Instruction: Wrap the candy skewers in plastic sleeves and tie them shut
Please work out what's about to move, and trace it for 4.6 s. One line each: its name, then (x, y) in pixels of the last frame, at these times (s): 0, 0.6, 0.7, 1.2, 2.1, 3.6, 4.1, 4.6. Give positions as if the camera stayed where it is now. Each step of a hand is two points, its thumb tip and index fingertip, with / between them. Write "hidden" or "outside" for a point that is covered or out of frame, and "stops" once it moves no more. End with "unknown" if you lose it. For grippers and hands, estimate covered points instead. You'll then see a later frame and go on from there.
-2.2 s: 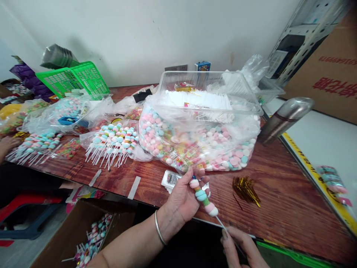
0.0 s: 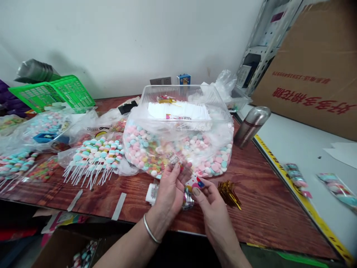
pink, blue and green candy skewer: (192, 193) (186, 193) (186, 193) (186, 193) (186, 193) hidden (171, 197) (171, 199)
clear printed plastic sleeve: (187, 173) (175, 191) (175, 191) (175, 190) (175, 189) (152, 184) (156, 178) (162, 182)
left hand: (181, 164)/(177, 162) (176, 183)/(175, 186) (175, 183)/(174, 186) (170, 179)/(172, 182) (172, 181)/(170, 184) (150, 177)/(151, 177) (158, 172)/(159, 172) (165, 175)/(165, 177)
right hand: (195, 188)/(197, 179) (187, 196)/(189, 208) (188, 197)/(189, 211) (189, 207)/(189, 195) (212, 202)/(209, 192) unknown

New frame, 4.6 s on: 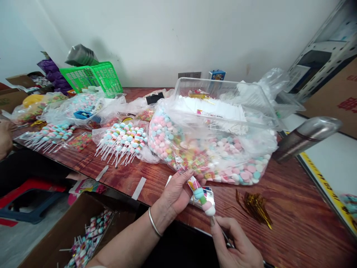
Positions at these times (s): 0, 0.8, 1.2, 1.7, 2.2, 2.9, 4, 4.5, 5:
pink, blue and green candy skewer: (199, 194) (201, 193) (201, 189) (200, 181) (199, 176) (219, 183) (199, 171) (223, 189) (235, 196)
clear printed plastic sleeve: (188, 176) (197, 185) (199, 186) (200, 182) (200, 177) (219, 184) (201, 174) (221, 190) (233, 197)
gold twist tie: hidden hidden hidden hidden hidden hidden (235, 210) (245, 206) (217, 201)
left hand: (193, 170)/(192, 171) (200, 172)/(201, 178) (204, 176)/(208, 174) (210, 179)/(211, 186) (220, 190)/(225, 187) (225, 200)/(235, 200) (213, 195)/(214, 200) (204, 193)/(209, 193) (215, 205)/(220, 207)

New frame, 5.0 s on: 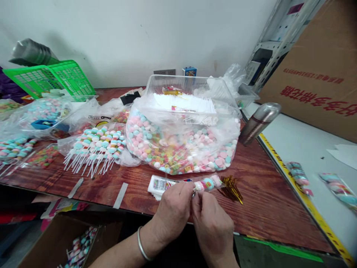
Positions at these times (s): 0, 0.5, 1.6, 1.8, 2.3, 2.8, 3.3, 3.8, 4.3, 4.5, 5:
pink, blue and green candy skewer: (208, 183) (202, 170) (217, 182) (207, 199) (164, 248) hidden hidden hidden hidden hidden hidden
clear printed plastic sleeve: (207, 184) (201, 171) (216, 182) (208, 199) (164, 249) hidden hidden hidden hidden hidden hidden
gold twist tie: (194, 191) (193, 186) (200, 194) (213, 190) hidden hidden hidden hidden hidden hidden hidden
clear printed plastic sleeve: hidden hidden hidden hidden hidden hidden (166, 183) (157, 177) (169, 181) stops
left hand: (193, 195)/(198, 196) (193, 182)/(194, 182) (184, 180)/(203, 173) (181, 183)/(210, 205) (161, 235)/(174, 243) (109, 219)/(109, 214) (160, 176)/(165, 188) (136, 167)/(145, 166) (162, 176)/(160, 180) stops
right hand: (196, 194)/(196, 204) (195, 187)/(195, 188) (202, 195)/(200, 188) (212, 213)/(208, 205) (182, 205)/(178, 210) (166, 185)/(167, 190) (170, 188)/(171, 183) (176, 185)/(177, 176) (176, 187)/(177, 191) (180, 189)/(180, 198) (180, 196)/(185, 186)

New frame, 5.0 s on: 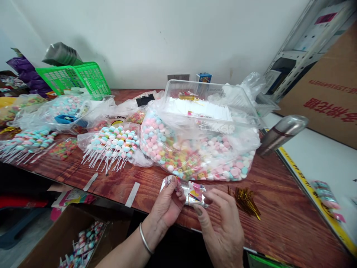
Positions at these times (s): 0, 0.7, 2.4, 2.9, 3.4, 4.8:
clear printed plastic sleeve: (185, 188) (163, 185) (169, 183) (180, 184) (181, 183) (187, 185)
blue, white and orange candy skewer: hidden hidden hidden (199, 211) (197, 208) (189, 188)
left hand: (177, 178)/(175, 183) (156, 176)/(155, 181) (168, 176)/(164, 175) (184, 170)/(182, 174) (188, 174)/(185, 176) (198, 182)/(202, 187)
right hand: (199, 203)/(205, 193) (181, 188)/(179, 186) unknown

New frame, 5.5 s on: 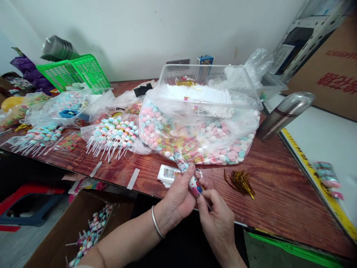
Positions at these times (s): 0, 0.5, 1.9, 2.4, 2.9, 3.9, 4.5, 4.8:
clear printed plastic sleeve: (186, 171) (182, 166) (203, 182) (196, 164) (203, 166) (224, 176) (217, 169) (203, 160)
blue, white and orange candy skewer: (185, 169) (181, 165) (203, 181) (195, 162) (204, 165) (225, 176) (218, 168) (204, 159)
gold twist tie: hidden hidden hidden hidden (258, 181) (229, 183) (203, 183) (194, 176)
left hand: (193, 164)/(194, 172) (202, 174)/(207, 178) (210, 199)/(214, 198) (201, 178)/(200, 177) (199, 178)/(197, 178) (205, 180)/(214, 179) (200, 174)/(201, 174) (196, 171)/(197, 174)
right hand: (199, 195)/(199, 200) (200, 192)/(198, 182) (207, 196)/(205, 218) (261, 199)/(258, 201) (264, 187)/(260, 181) (229, 186)/(229, 186) (206, 184)/(205, 191) (195, 182)/(198, 175)

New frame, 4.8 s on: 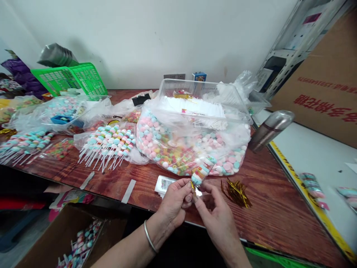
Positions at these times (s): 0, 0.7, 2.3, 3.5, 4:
clear printed plastic sleeve: (202, 171) (208, 176) hidden hidden hidden
blue, white and orange candy skewer: (202, 170) (208, 176) hidden hidden hidden
clear printed plastic sleeve: hidden hidden hidden (206, 184) (207, 192)
right hand: (195, 194)/(196, 187) (195, 190)/(195, 193) (189, 187)/(188, 184) (228, 196)/(228, 188) (219, 194)/(218, 201)

